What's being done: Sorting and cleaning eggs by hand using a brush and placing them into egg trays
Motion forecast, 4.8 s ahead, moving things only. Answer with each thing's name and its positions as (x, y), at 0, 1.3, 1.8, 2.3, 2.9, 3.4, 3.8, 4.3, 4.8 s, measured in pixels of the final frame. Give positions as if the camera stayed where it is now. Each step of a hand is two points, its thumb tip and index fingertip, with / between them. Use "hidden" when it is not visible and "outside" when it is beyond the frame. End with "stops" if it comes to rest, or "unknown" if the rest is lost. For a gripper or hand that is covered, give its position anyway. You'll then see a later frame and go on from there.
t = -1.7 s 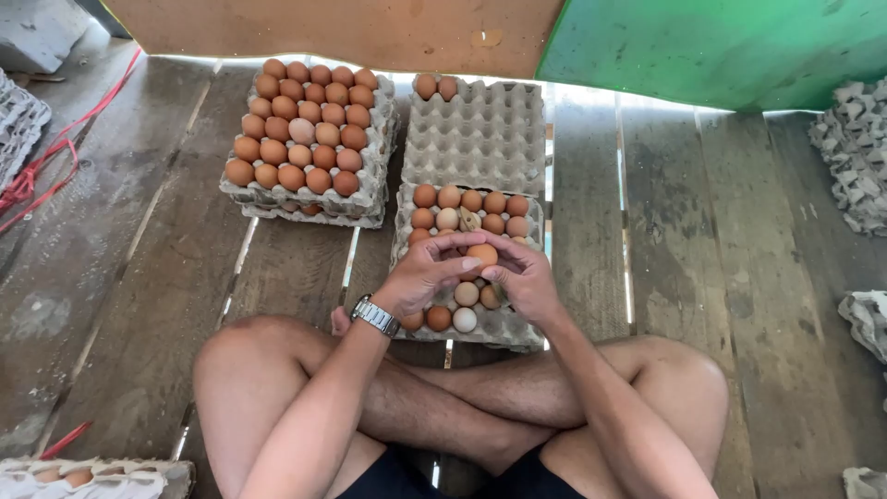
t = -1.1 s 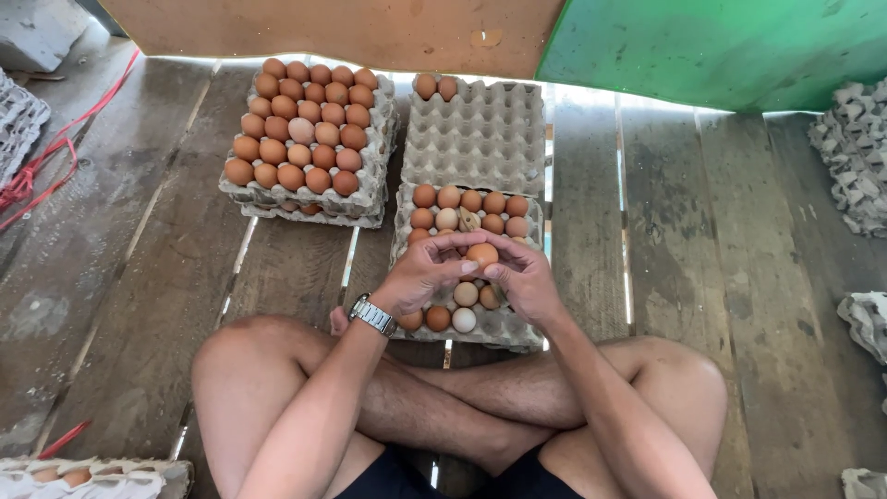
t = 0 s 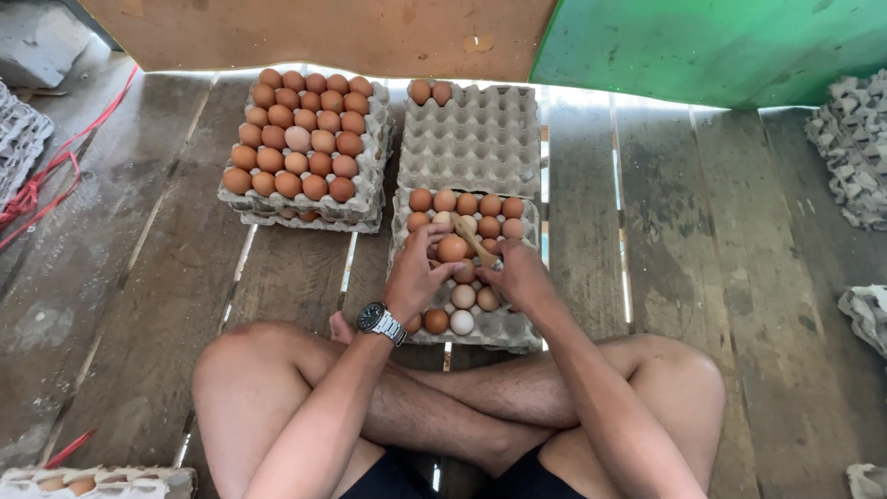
brown egg: (452, 249) (457, 245) (455, 242) (456, 245) (457, 247) (455, 247) (452, 252) (440, 285) (443, 290)
wooden-handled brush: (480, 248) (523, 242) (533, 237) (534, 251) (528, 242) (528, 257) (517, 257) (515, 236) (510, 231)
left hand: (460, 268)/(444, 226) (462, 260)/(456, 229) (462, 262)/(453, 227) (463, 265)/(457, 227) (461, 267)/(456, 230) (461, 267)/(458, 228) (466, 272)/(455, 237) (441, 299)/(445, 277) (443, 304)/(448, 284)
right hand: (477, 273)/(494, 255) (500, 238)/(505, 230) (513, 235)/(514, 225) (513, 250)/(514, 238) (503, 241)/(504, 231) (497, 258)/(502, 245) (487, 261)/(492, 247) (497, 238)/(503, 233) (503, 229)/(501, 224)

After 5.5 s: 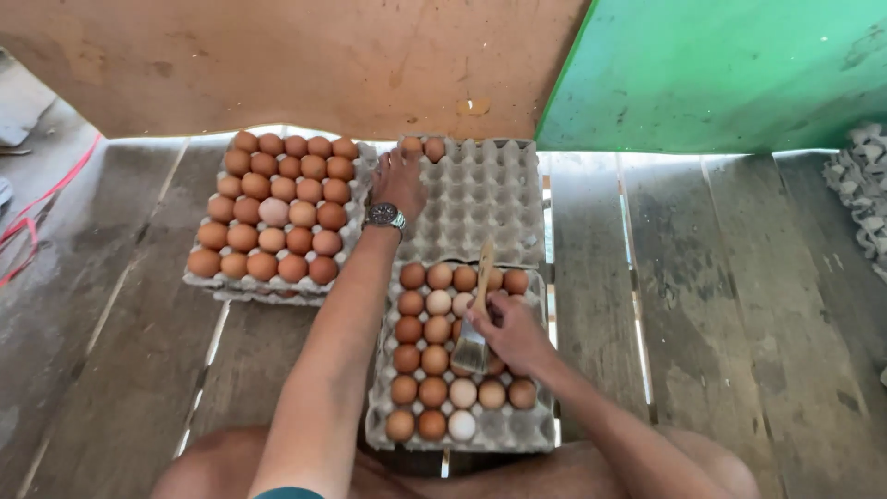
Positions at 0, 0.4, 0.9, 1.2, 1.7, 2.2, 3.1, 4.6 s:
wooden-handled brush: (477, 310) (480, 303) (480, 306) (511, 307) (557, 410) (530, 436) (551, 423) (477, 380)
light brown egg: (434, 148) (440, 147) (458, 162) (457, 242) (460, 381) (450, 370) (428, 362) (444, 379)
left hand: (421, 189)/(411, 159) (437, 157)/(431, 139) (468, 175)/(449, 156) (463, 251)/(457, 225) (475, 400)/(464, 346) (474, 396)/(454, 334) (441, 368)/(432, 318) (437, 379)/(451, 334)
right hand: (471, 319)/(480, 318) (474, 311)/(471, 307) (474, 309)/(479, 314) (504, 305)/(507, 307) (523, 404)/(538, 382) (484, 420)/(496, 401) (524, 404)/(527, 383) (483, 366)/(484, 349)

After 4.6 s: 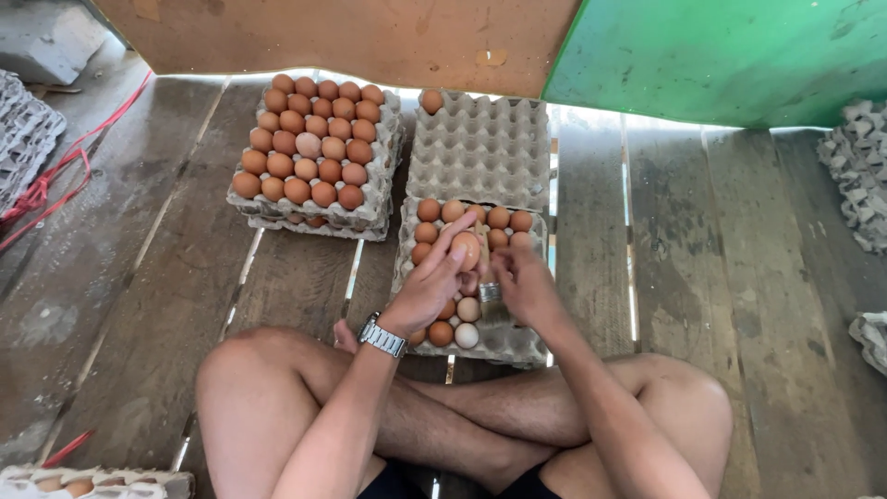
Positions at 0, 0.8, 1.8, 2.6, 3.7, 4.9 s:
wooden-handled brush: (488, 277) (485, 306) stops
light brown egg: (464, 251) (492, 264) (493, 265) (494, 266) stops
left hand: (460, 248)/(472, 217) (490, 267)/(493, 233) (488, 264)/(495, 233) (494, 268)/(497, 234) stops
right hand: (493, 265)/(494, 254) (492, 271)/(488, 226) stops

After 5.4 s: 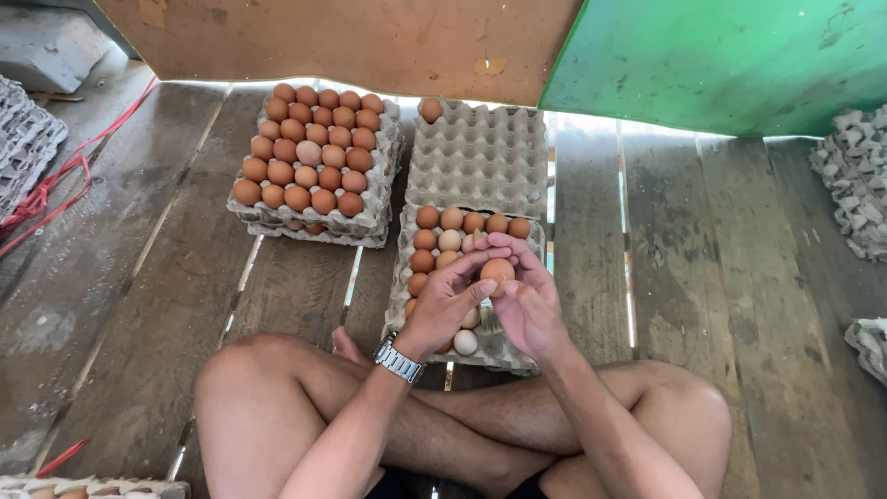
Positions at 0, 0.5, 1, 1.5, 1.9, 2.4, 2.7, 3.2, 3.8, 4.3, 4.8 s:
light brown egg: (496, 276) (497, 276) (497, 275) (496, 273) (493, 271) (494, 268) (477, 261) (485, 263) (490, 268) (491, 268) (469, 247)
left hand: (495, 279)/(502, 244) (495, 279)/(504, 246) (497, 277)/(504, 245) (499, 275)/(503, 241) (486, 273)/(492, 247) (501, 283)/(495, 233) (483, 276)/(479, 229) (487, 283)/(486, 240) (492, 289)/(494, 252) (491, 290)/(493, 254) (463, 260)/(469, 217)
right hand: (502, 283)/(491, 234) (503, 280)/(491, 234) (502, 275)/(490, 233) (499, 282)/(489, 226) (483, 282)/(486, 231) (541, 235)/(528, 231) (496, 268)/(478, 214) (495, 270)/(481, 220) (500, 273)/(482, 230) (503, 269)/(483, 230) (498, 268)/(486, 218)

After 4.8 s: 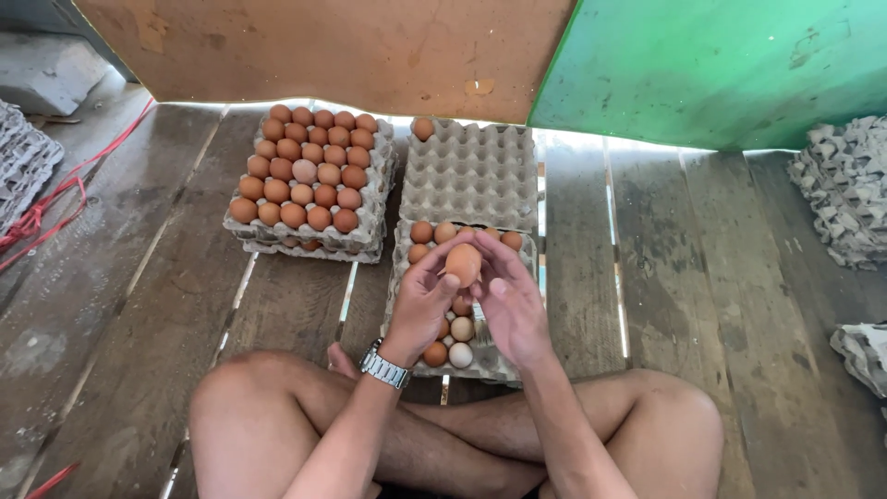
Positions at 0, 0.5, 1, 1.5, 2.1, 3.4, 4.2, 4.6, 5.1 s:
light brown egg: (463, 263) (481, 280) (486, 283) (485, 280) (492, 291) stops
left hand: (457, 276)/(463, 234) (468, 291)/(478, 253) (483, 299)/(480, 259) (485, 296)/(481, 258) (500, 310)/(493, 271) (494, 300)/(493, 265) (488, 297)/(489, 266) (494, 297)/(495, 267) (493, 306)/(491, 270)
right hand: (492, 284)/(480, 235) (482, 288)/(474, 240) (487, 287)/(472, 249) (491, 286)/(476, 249) (505, 269)/(482, 267) (501, 293)/(485, 262) (496, 294)/(480, 258) (502, 292)/(485, 263) (500, 290)/(482, 271)

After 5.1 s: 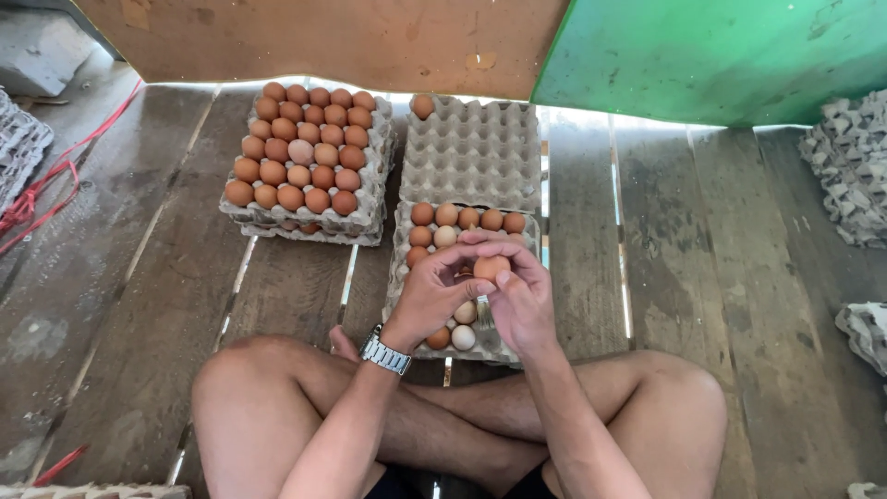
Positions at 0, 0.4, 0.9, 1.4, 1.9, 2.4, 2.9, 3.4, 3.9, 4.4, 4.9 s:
left hand: (490, 287)/(488, 251) (490, 291)/(486, 254) (500, 294)/(494, 253) (499, 292)/(496, 255) (498, 295)/(496, 258) (493, 296)/(491, 263) (493, 299)/(490, 265) (488, 295)/(487, 258) (471, 276)/(478, 246) (476, 272)/(480, 245) (490, 301)/(481, 256)
right hand: (496, 271)/(478, 251) (497, 274)/(476, 253) (497, 279)/(500, 215) (504, 282)/(490, 229) (504, 280)/(487, 239) (500, 279)/(482, 247) (498, 282)/(481, 250) (495, 277)/(479, 245) (488, 259)/(470, 241) (477, 270)/(465, 237) (487, 285)/(467, 260)

